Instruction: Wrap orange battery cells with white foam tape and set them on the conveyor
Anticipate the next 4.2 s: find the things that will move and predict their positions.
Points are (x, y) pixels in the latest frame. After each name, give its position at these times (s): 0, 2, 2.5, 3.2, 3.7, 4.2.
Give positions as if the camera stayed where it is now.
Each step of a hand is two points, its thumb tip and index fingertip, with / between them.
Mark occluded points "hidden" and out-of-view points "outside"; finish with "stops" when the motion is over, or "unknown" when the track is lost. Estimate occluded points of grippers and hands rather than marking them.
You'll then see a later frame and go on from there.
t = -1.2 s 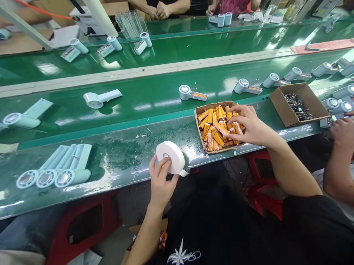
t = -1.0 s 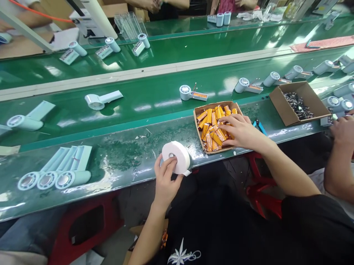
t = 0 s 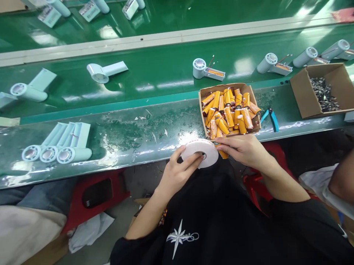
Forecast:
white foam tape roll: (199, 153) (177, 132) stops
orange battery cell: (222, 151) hidden hidden (194, 64) (193, 78) (192, 66)
light blue handheld fan housing: (105, 71) (123, 66) (148, 70) (178, 75) (184, 76) (186, 65)
left hand: (190, 163)/(203, 158) (125, 75)/(117, 67) unknown

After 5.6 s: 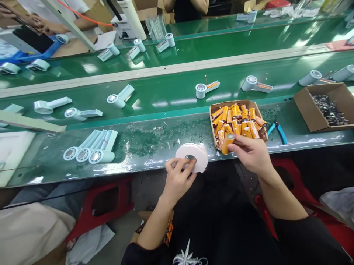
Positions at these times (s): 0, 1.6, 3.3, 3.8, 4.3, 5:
white foam tape roll: (191, 158) (169, 137) (169, 137) (181, 143) (194, 150) (185, 148)
orange battery cell: (228, 144) (280, 103) (213, 87) (228, 87) stops
light blue handheld fan housing: (104, 150) (172, 94) (197, 91) (215, 86) stops
left hand: (192, 168)/(196, 161) (174, 106)/(178, 103) (188, 101)/(191, 97) unknown
right hand: (227, 145)/(223, 140) (263, 118)/(264, 102) (214, 105)/(212, 103) (259, 171)/(244, 169) (196, 187)/(195, 169) (227, 113)/(221, 110)

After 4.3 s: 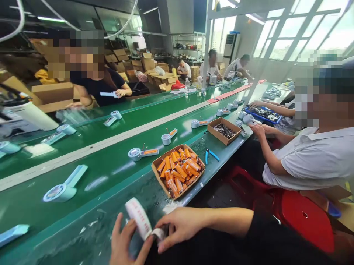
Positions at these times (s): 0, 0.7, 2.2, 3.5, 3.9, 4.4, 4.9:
white foam tape roll: (139, 219) (127, 226) (148, 210) (144, 208) (184, 242) (111, 230) (111, 230)
orange battery cell: hidden hidden (172, 146) (169, 185) (195, 160) (172, 153) (153, 146)
light blue handheld fan housing: (65, 187) (65, 187) (65, 187) (65, 187) (65, 187) (65, 187) (107, 164)
right hand: (159, 263)/(156, 239) (166, 161)/(162, 160) (168, 151)/(165, 142) (164, 195)/(161, 175) (188, 168)/(193, 155) unknown

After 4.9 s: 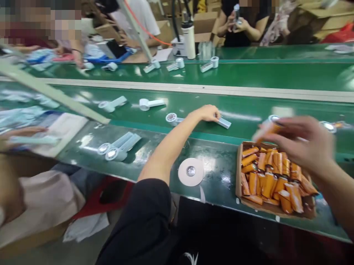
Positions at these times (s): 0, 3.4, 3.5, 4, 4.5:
white foam tape roll: (191, 172) (209, 182) (188, 169) (201, 184) (218, 203)
light blue handheld fan housing: (218, 119) (255, 132) stops
left hand: (219, 119)/(219, 119) (199, 193)/(204, 189) (191, 181)/(191, 172) unknown
right hand: (256, 128)/(260, 117) (219, 244)/(217, 242) (224, 245)/(221, 234) (244, 192)/(244, 196) (297, 224)/(279, 214)

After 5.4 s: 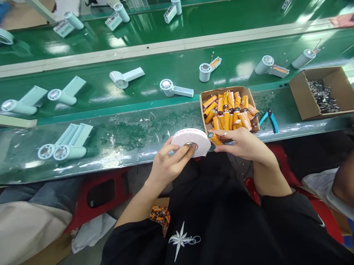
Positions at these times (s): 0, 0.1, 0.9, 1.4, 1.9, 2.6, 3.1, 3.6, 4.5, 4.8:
white foam tape roll: (191, 142) (191, 142) (196, 141) (174, 135) (168, 140) (168, 140) (168, 140) (168, 140) (166, 142) (150, 137)
orange battery cell: (216, 140) (215, 138) (232, 132) (315, 101) (316, 105) (204, 65) (203, 75) (200, 71) (190, 61) (190, 61)
light blue handheld fan housing: (175, 89) (175, 89) (175, 89) (175, 89) (196, 87) (197, 85) (201, 82) (201, 77) (187, 73) (187, 73)
left hand: (184, 153)/(198, 149) (185, 152)/(199, 148) (206, 152)/(201, 142) (189, 126)/(188, 121) (199, 92)/(199, 88) (198, 87)/(195, 88) (201, 77)/(201, 80) (204, 74)/(205, 78) (167, 158)/(171, 149) (163, 151)/(161, 143)
right hand: (214, 148)/(207, 135) (213, 148)/(208, 138) (222, 139)/(226, 131) (284, 123)/(306, 110) (288, 129)/(318, 116) (204, 79)/(200, 68) (207, 85)/(205, 79) (199, 90)/(203, 86) (210, 153)/(207, 146) (191, 188)/(203, 193)

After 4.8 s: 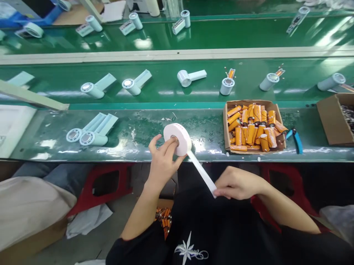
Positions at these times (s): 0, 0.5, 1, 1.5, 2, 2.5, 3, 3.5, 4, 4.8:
white foam tape roll: (178, 139) (170, 136) (194, 146) (213, 154) (216, 158) (220, 159) (221, 159) (225, 157) (220, 151) (217, 170)
orange battery cell: hidden (238, 137) (246, 124) (246, 157) (254, 160) (255, 157) (259, 160) (255, 156) (242, 156) hidden
left hand: (181, 153)/(181, 145) (177, 150)/(177, 141) (191, 156)/(199, 149) (204, 161)/(214, 157) (205, 165)/(217, 162) (208, 166)/(220, 163) (209, 166)/(220, 163) (212, 164)/(224, 161) (210, 161)/(222, 154) (216, 183)/(221, 180)
right hand: (213, 199)/(221, 205) (236, 143)/(232, 139) (250, 128)/(253, 121) (242, 158)/(241, 146) (257, 140)/(261, 158) (274, 152)/(260, 158) (279, 151)/(255, 151) (269, 142)/(255, 153) (248, 166)/(242, 148) (279, 166)/(273, 155)

